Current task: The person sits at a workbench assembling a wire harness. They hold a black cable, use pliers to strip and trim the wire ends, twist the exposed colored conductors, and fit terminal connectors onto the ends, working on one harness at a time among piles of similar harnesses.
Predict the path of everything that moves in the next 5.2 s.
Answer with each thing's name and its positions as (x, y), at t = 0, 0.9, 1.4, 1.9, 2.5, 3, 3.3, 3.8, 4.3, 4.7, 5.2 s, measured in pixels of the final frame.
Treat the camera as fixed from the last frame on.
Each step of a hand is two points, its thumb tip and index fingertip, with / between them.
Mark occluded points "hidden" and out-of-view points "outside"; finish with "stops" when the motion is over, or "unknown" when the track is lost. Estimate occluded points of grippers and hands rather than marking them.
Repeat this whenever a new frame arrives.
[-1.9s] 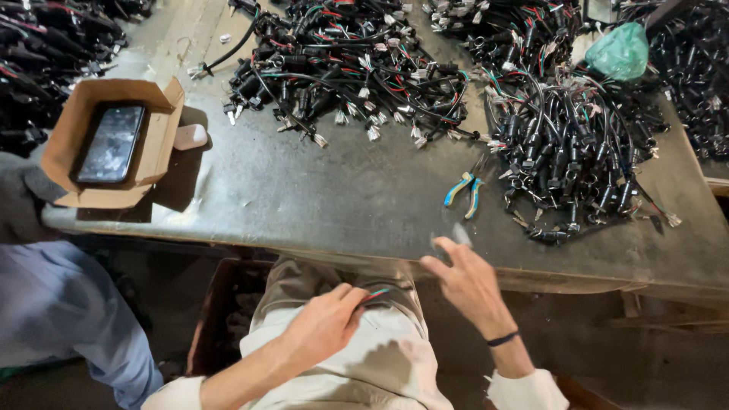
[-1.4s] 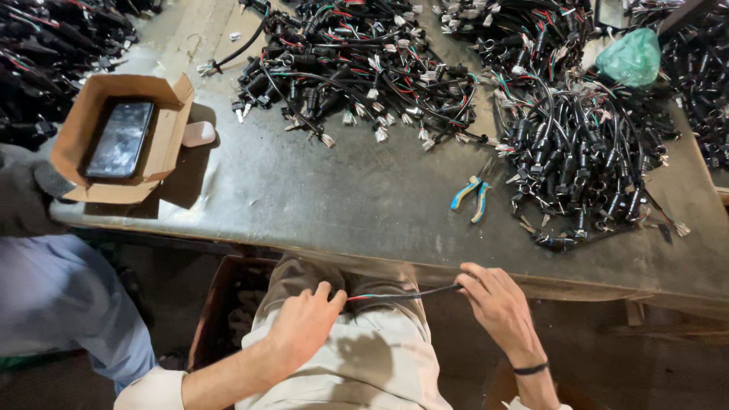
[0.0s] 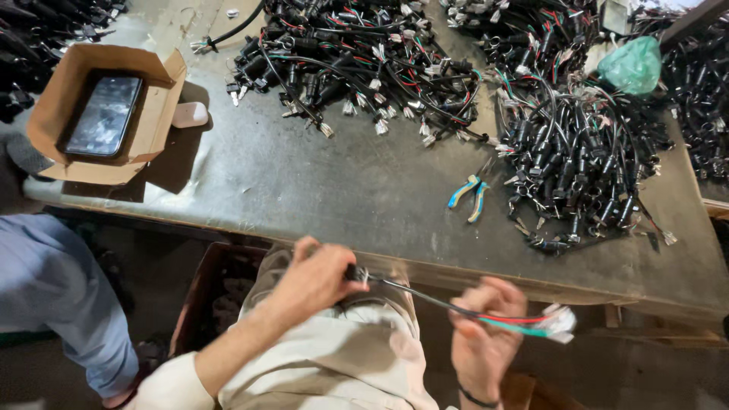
blue and yellow needle-nose pliers: (473, 189) (473, 189) (473, 189) (473, 189) (473, 189) (407, 258) (353, 307) (373, 299) (364, 306) (371, 312) (384, 315)
black key switch wire harness: (421, 295) (431, 320) (422, 350) (425, 287) (388, 237) (348, 216) (360, 251) (380, 280) (363, 253) (371, 271) (394, 289)
left hand: (366, 289)/(354, 261) (372, 325)/(370, 307) (367, 333)/(361, 316) (379, 306)/(403, 300) (348, 279)/(342, 245) (314, 268)/(304, 248) (320, 286)/(316, 273) (342, 316)/(339, 294) (337, 296)/(323, 274) (343, 307)/(333, 283) (352, 336)/(345, 313)
right hand: (461, 322)/(481, 298) (386, 320)/(390, 315) (384, 336)/(382, 324) (390, 307)/(389, 312) (410, 248)/(419, 247) (414, 276)/(422, 270) (358, 344)/(348, 304) (363, 295)/(371, 293) (361, 318)/(365, 296) (363, 318)/(363, 297) (371, 316)/(367, 308)

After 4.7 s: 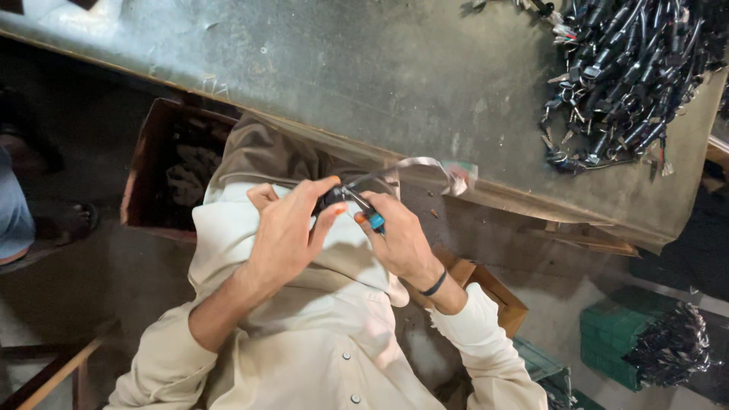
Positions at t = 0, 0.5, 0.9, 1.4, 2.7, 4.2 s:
blue and yellow needle-nose pliers: (371, 216) (389, 223) (393, 214) (486, 82) (493, 79) (493, 79)
black key switch wire harness: (382, 172) (406, 197) (383, 143) hidden hidden hidden
black key switch wire harness: hidden hidden hidden hidden (288, 99) (429, 216)
left hand: (343, 209)/(334, 181) (351, 243)/(346, 217) (348, 193)/(331, 169) outside (287, 111)/(310, 114) (354, 234)/(368, 232)
right hand: (358, 219)/(360, 196) (368, 218)/(366, 211) (384, 217)/(383, 190) (452, 120)/(499, 89) (322, 239)/(332, 246) (389, 223)/(388, 211)

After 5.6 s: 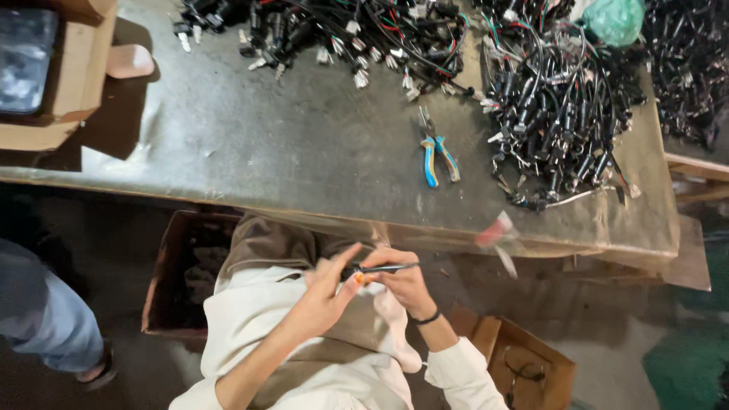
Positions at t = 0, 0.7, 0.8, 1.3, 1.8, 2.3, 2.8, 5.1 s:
blue and yellow needle-nose pliers: (434, 148) (406, 216) (371, 267) (349, 267) (356, 282) (346, 292) (354, 299) (432, 167)
black key switch wire harness: (404, 266) (350, 191) (350, 206) (367, 227) (372, 239) (344, 221) (360, 232) hidden
left hand: (356, 283)/(354, 248) (314, 253)/(300, 231) (314, 255)/(305, 234) (319, 281)/(311, 261) (328, 298)/(321, 279) (318, 285)/(308, 264) (325, 292)/(317, 273) (366, 267)/(365, 258)
right hand: (375, 275)/(367, 267) (406, 235)/(406, 224) (372, 294)/(366, 252) (355, 273)/(359, 261) (345, 274)/(355, 271) (343, 302)/(344, 285) (343, 302)/(344, 285) (396, 242)/(394, 229)

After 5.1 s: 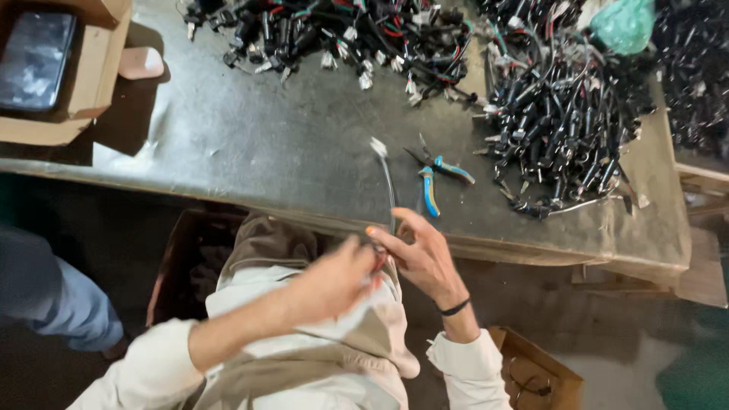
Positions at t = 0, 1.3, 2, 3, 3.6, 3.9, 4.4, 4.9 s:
blue and yellow needle-nose pliers: (433, 172) (433, 172) (433, 172) (433, 172) (433, 172) (433, 172) (433, 172) (413, 226)
black key switch wire harness: (392, 216) (355, 240) (417, 282) (405, 337) (408, 296) (391, 237) (393, 261) (318, 173)
left hand: (364, 269)/(363, 260) (297, 220)/(302, 195) (350, 287)/(347, 265) (345, 323)/(343, 302) (362, 303)/(358, 281) (356, 278)/(377, 269) (349, 289)/(350, 253) (294, 245)/(275, 224)
right hand: (395, 245)/(393, 232) (436, 295)/(460, 292) (366, 286)/(370, 275) (365, 328)/(356, 311) (388, 312)/(381, 297) (373, 288)/(364, 279) (360, 276)/(356, 273) (412, 239)/(416, 233)

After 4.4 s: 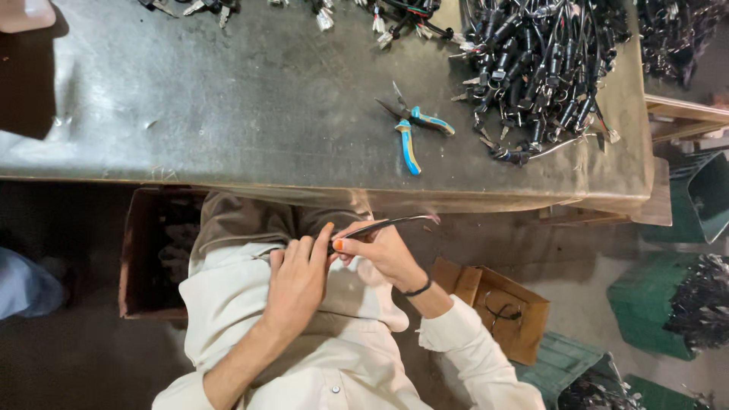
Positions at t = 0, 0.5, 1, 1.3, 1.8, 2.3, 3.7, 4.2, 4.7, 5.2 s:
blue and yellow needle-nose pliers: (410, 122) (393, 186) (326, 238) (335, 240) (318, 250) (334, 250) (411, 100) stops
black key switch wire harness: (376, 225) (282, 139) (335, 210) (346, 211) (314, 185) (349, 230) hidden hidden hidden hidden
black key switch wire harness: hidden hidden hidden hidden hidden hidden hidden (339, 101) (286, 187) (273, 194)
left hand: (332, 260)/(329, 222) (267, 223)/(241, 202) (291, 256)/(280, 238) (298, 257)/(286, 236) (284, 243)/(267, 224) (308, 278)/(293, 254) outside (343, 157)/(340, 153) (242, 194)/(249, 166) (320, 249)/(329, 230)
right hand: (343, 245)/(338, 242) (394, 201)/(397, 193) (331, 248)/(333, 230) (330, 241)/(316, 223) (314, 257)/(313, 234) (321, 249)/(319, 232) (389, 145)/(411, 114) (369, 182)/(382, 158) (369, 225)/(359, 208) (334, 270)/(342, 272)

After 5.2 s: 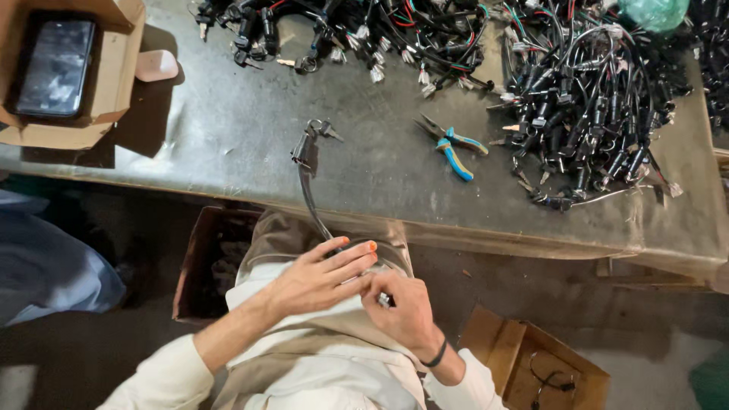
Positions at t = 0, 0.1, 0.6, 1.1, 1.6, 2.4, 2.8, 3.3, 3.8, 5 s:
blue and yellow needle-nose pliers: (449, 141) (449, 141) (449, 141) (449, 141) (449, 141) (449, 141) (449, 141) (434, 205) (365, 270) (366, 283)
black key switch wire harness: (317, 216) (335, 243) (443, 275) (434, 293) (432, 315) (449, 278) (409, 260) (366, 202) (387, 233) (375, 230)
left hand: (353, 272)/(363, 254) (335, 237)/(345, 215) (361, 264)/(345, 240) (350, 302)/(357, 297) (353, 306)/(357, 294) (373, 283)/(393, 274) (364, 286)/(373, 253) (336, 256)/(323, 232) (337, 270)/(331, 255) (340, 275)/(328, 256)
right hand: (364, 293)/(371, 296) (372, 306)/(380, 308) (394, 285)/(410, 270) (381, 299)/(374, 286) (376, 310)/(364, 294) (387, 290)/(384, 284) (380, 276)/(378, 273) (437, 229)/(438, 215) (366, 282)/(371, 260) (355, 287)/(357, 268)

